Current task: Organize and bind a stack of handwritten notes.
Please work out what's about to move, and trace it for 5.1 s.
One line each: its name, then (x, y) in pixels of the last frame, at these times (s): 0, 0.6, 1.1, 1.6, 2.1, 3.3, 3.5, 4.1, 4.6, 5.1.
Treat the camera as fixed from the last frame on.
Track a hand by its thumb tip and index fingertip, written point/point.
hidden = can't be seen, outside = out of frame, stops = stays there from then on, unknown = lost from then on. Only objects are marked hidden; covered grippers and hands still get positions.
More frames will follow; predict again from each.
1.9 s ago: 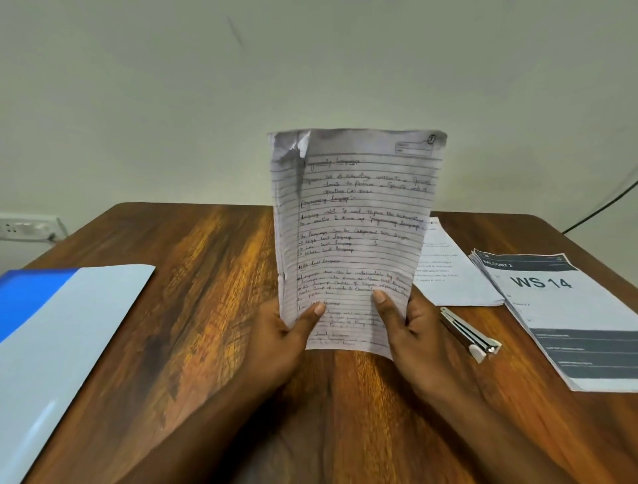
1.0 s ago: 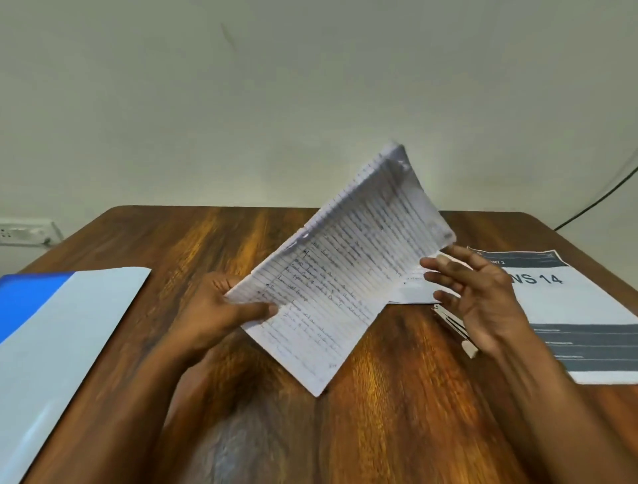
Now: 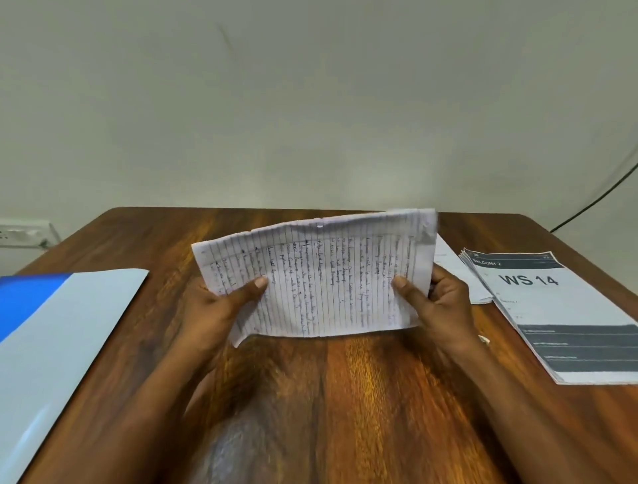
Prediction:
handwritten lined notes: (321, 279) (319, 278) (299, 288) (292, 309) (274, 327) (267, 327) (265, 327) (255, 329) stops
metal stapler: (483, 339) (483, 339) (483, 339) (483, 339) (483, 339) (409, 298) (407, 304) (404, 309) (383, 316) (396, 315)
left hand: (260, 284)/(254, 267) (260, 293)/(257, 285) (249, 303)/(234, 298) (296, 316)/(265, 259) (355, 357)/(359, 345) (354, 361)/(358, 349) (351, 359)/(355, 346) (347, 347)/(350, 340) (347, 346)/(350, 339) (345, 342)/(348, 340)
right hand: (396, 279)/(399, 268) (386, 295)/(382, 283) (391, 322)/(393, 305) (383, 336)/(383, 314) (377, 342)/(375, 322) (419, 284)/(417, 284) (418, 300)/(408, 289) (405, 286)/(397, 301) (397, 318)/(389, 312) (389, 318)/(394, 304)

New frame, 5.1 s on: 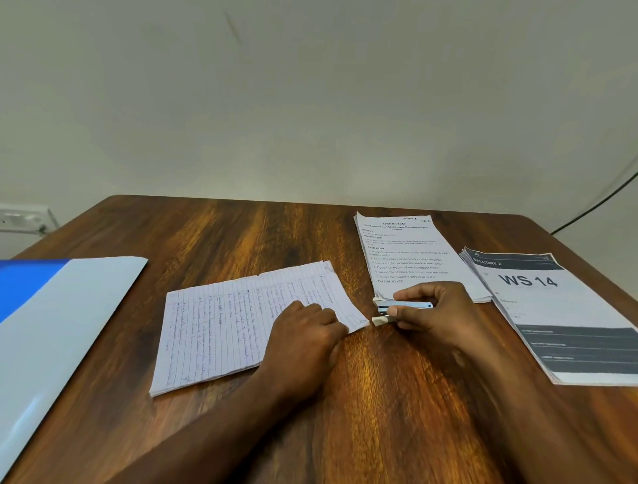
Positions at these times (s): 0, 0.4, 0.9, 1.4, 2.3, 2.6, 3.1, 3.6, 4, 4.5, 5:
handwritten lined notes: (253, 320) (254, 320) (253, 321) (252, 323) (257, 325) (257, 326) (258, 327) (255, 329) (255, 330) (278, 305) (345, 330)
metal stapler: (401, 308) (399, 319) (407, 315) (385, 340) (379, 347) (380, 348) (381, 347) (415, 313) (439, 329) (469, 349) (469, 349)
left hand: (344, 336)/(347, 334) (344, 336)/(347, 333) (345, 338)/(349, 333) (342, 338)/(343, 335) (345, 339)/(339, 342) (347, 339)/(343, 340) (346, 342)/(346, 345) (343, 349)/(346, 337) (343, 349)/(346, 336) (366, 346)/(341, 322) (304, 305)/(282, 265)
right hand: (389, 313)/(394, 300) (390, 331)/(398, 320) (387, 279)/(382, 312) (363, 301)/(361, 344) (356, 304)/(349, 343) (355, 306)/(347, 343) (354, 309)/(351, 335) (395, 305)/(424, 321) (422, 310)/(460, 302) (369, 294)/(370, 294) (430, 271)/(422, 270)

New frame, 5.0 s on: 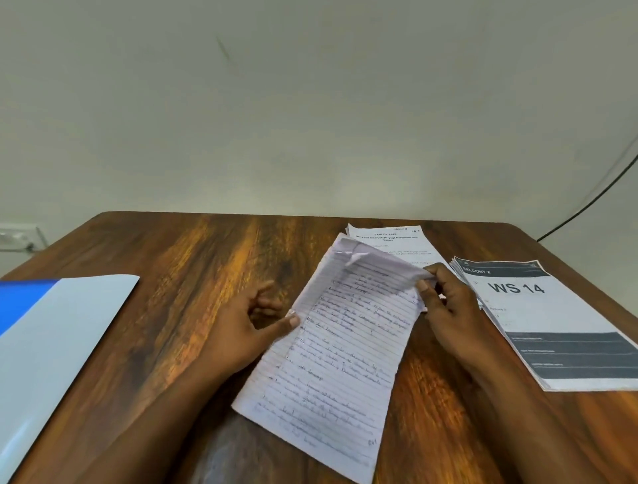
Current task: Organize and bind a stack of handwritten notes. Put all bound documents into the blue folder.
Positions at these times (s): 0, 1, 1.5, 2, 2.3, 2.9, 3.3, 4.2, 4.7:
handwritten lined notes: (339, 344) (418, 268) (413, 263) (411, 266) (438, 243) (582, 325) (577, 330) (520, 349) (520, 349)
printed task instruction sheets: (401, 247) (401, 247) (401, 247) (409, 238) (436, 235) (568, 327) (573, 357) (511, 351) (474, 347)
metal stapler: (462, 359) (462, 359) (462, 359) (462, 359) (462, 359) (462, 359) (462, 359) (454, 339) (461, 354)
blue folder with white flap: (33, 344) (33, 344) (33, 344) (33, 344) (33, 344) (33, 344) (33, 344) (33, 344) outside
left hand: (297, 320)/(275, 280) (381, 270)/(372, 262) (373, 270)/(368, 264) (371, 270)/(366, 258) (398, 266)/(390, 255) (512, 315)/(505, 304) (515, 333)/(508, 313) (346, 330)/(324, 280) (112, 350)/(45, 330)
right hand: (420, 283)/(413, 281) (436, 262)/(443, 256) (419, 267)/(437, 263) (417, 266)/(429, 260) (451, 243)/(453, 243) (584, 320)/(600, 318) (565, 332)/(583, 306) (426, 340)/(445, 309) (228, 376)/(244, 346)

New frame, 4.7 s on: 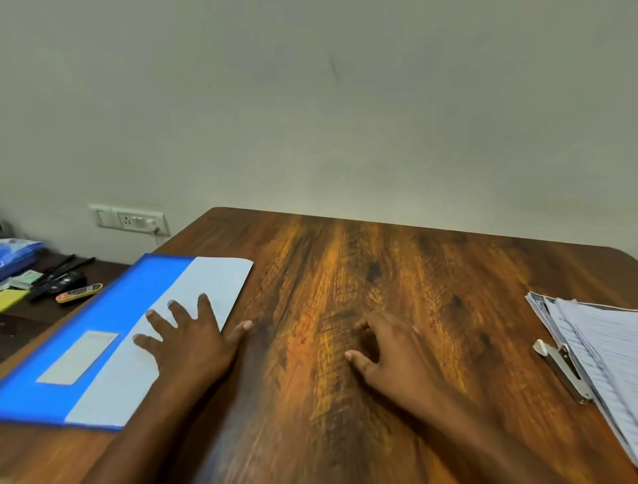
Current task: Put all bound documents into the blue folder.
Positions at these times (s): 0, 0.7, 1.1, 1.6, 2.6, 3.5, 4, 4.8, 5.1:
handwritten lined notes: (618, 354) (618, 354) (618, 354) (618, 354) (618, 354) (618, 354) outside outside outside
blue folder with white flap: (130, 334) (281, 334) (355, 326) (353, 332) (371, 344) (341, 327) (345, 312) stops
left hand: (248, 315)/(199, 294) (367, 350)/(350, 311) (451, 359)/(431, 320) (416, 320)/(375, 304) (482, 387)/(468, 329) (535, 342)/(529, 301) (591, 329)/(557, 302) (575, 324)/(542, 287) (579, 329)/(546, 291)
right hand: (343, 350)/(354, 328) (381, 341)/(391, 328) (440, 316)/(452, 300) (446, 312)/(456, 300) (494, 276)/(497, 272) (516, 304)/(512, 293) (596, 322)/(595, 309) (611, 321)/(621, 311) (607, 332)/(606, 319)

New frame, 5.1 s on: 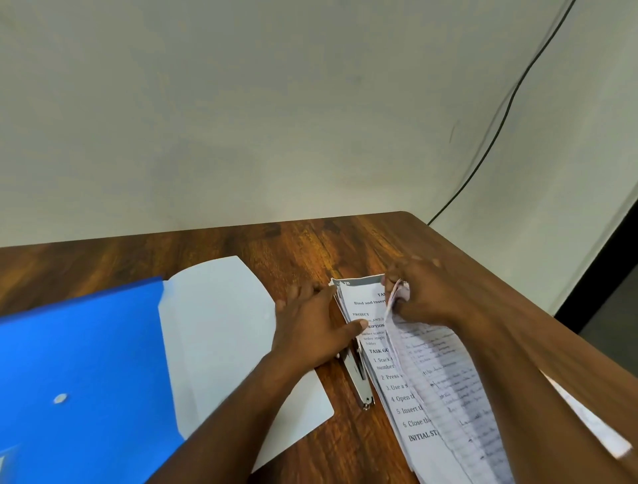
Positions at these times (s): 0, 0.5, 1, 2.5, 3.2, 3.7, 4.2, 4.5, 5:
handwritten lined notes: (449, 374) (448, 375) (454, 374) (474, 343) (445, 357) (504, 307) (425, 286) (381, 275) (313, 257)
printed task instruction sheets: (389, 374) (393, 384) (396, 391) (400, 373) (385, 370) (405, 289) (367, 248) (345, 224) (310, 186)
WS 14 document: (349, 282) (349, 282) (349, 282) (393, 394) (381, 395) (386, 304) (343, 252) (317, 221) (275, 170)
metal stapler: (357, 374) (357, 374) (357, 374) (357, 374) (357, 374) (353, 363) (369, 360) (381, 357) (408, 351)
left hand: (366, 315)/(339, 277) (365, 316)/(335, 279) (369, 314)/(345, 288) (345, 298)/(333, 298) (342, 289)/(334, 305) (351, 314)/(340, 327) unknown
right hand: (391, 306)/(388, 293) (371, 309)/(372, 296) (377, 305)/(381, 297) (364, 287)/(361, 276) (380, 275)/(379, 273) (480, 183)/(460, 166) unknown

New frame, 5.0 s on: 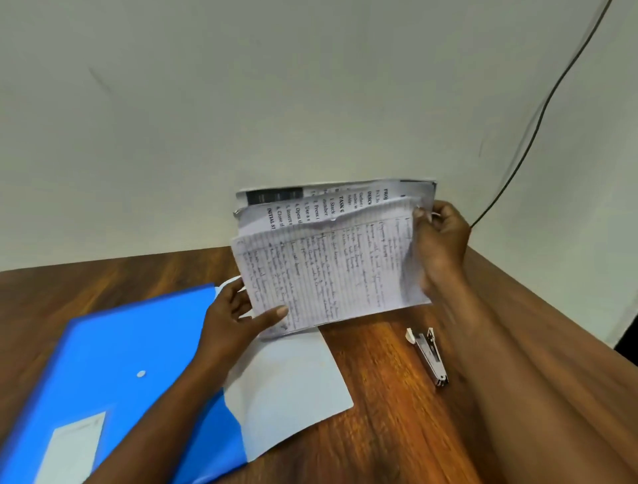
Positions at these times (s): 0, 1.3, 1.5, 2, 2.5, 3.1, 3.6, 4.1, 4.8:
handwritten lined notes: (334, 267) (299, 279) (301, 273) (286, 217) (332, 219) (309, 212) (296, 242) (255, 220) (294, 225)
printed task instruction sheets: (324, 209) (294, 222) (296, 212) (235, 175) (252, 210) (231, 201) (230, 231) (185, 251) (278, 290)
WS 14 document: (304, 193) (235, 227) hidden hidden hidden (214, 146) (216, 186) hidden hidden
left hand: (289, 312)/(258, 280) (256, 301)/(247, 284) (255, 299)/(249, 287) (278, 282)/(261, 265) (240, 267)/(254, 264) (259, 254)/(256, 251) (264, 285)/(259, 275) (254, 275)/(245, 255) (174, 237)/(213, 229)
right hand: (421, 209)/(417, 209) (360, 242)/(362, 238) (359, 253)/(361, 246) (323, 240)/(325, 230) (344, 242)/(341, 220) (325, 245)/(324, 232) (311, 280)/(311, 265) (323, 273)/(319, 260) (356, 244)/(354, 229)

